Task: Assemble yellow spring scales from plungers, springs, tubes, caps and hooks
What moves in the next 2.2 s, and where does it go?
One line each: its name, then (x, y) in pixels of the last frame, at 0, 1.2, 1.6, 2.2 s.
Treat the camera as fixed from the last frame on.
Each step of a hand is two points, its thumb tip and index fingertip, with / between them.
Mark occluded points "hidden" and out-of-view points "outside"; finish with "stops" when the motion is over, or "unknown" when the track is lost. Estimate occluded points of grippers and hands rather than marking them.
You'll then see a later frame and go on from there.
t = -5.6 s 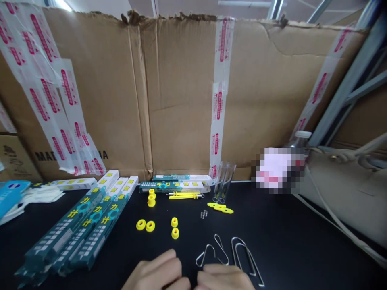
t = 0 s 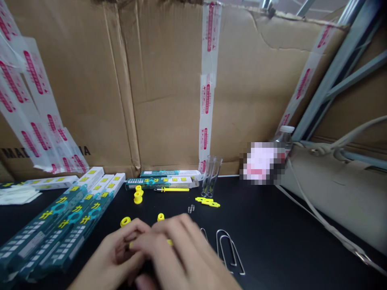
yellow plunger rod with metal tip: hidden (161, 255) (155, 256) (138, 251)
yellow ring cap: hidden (158, 256) (156, 258) (138, 261)
left hand: (156, 245)/(153, 246) (160, 271)/(163, 249) (158, 263)/(154, 253) (145, 229)/(151, 246)

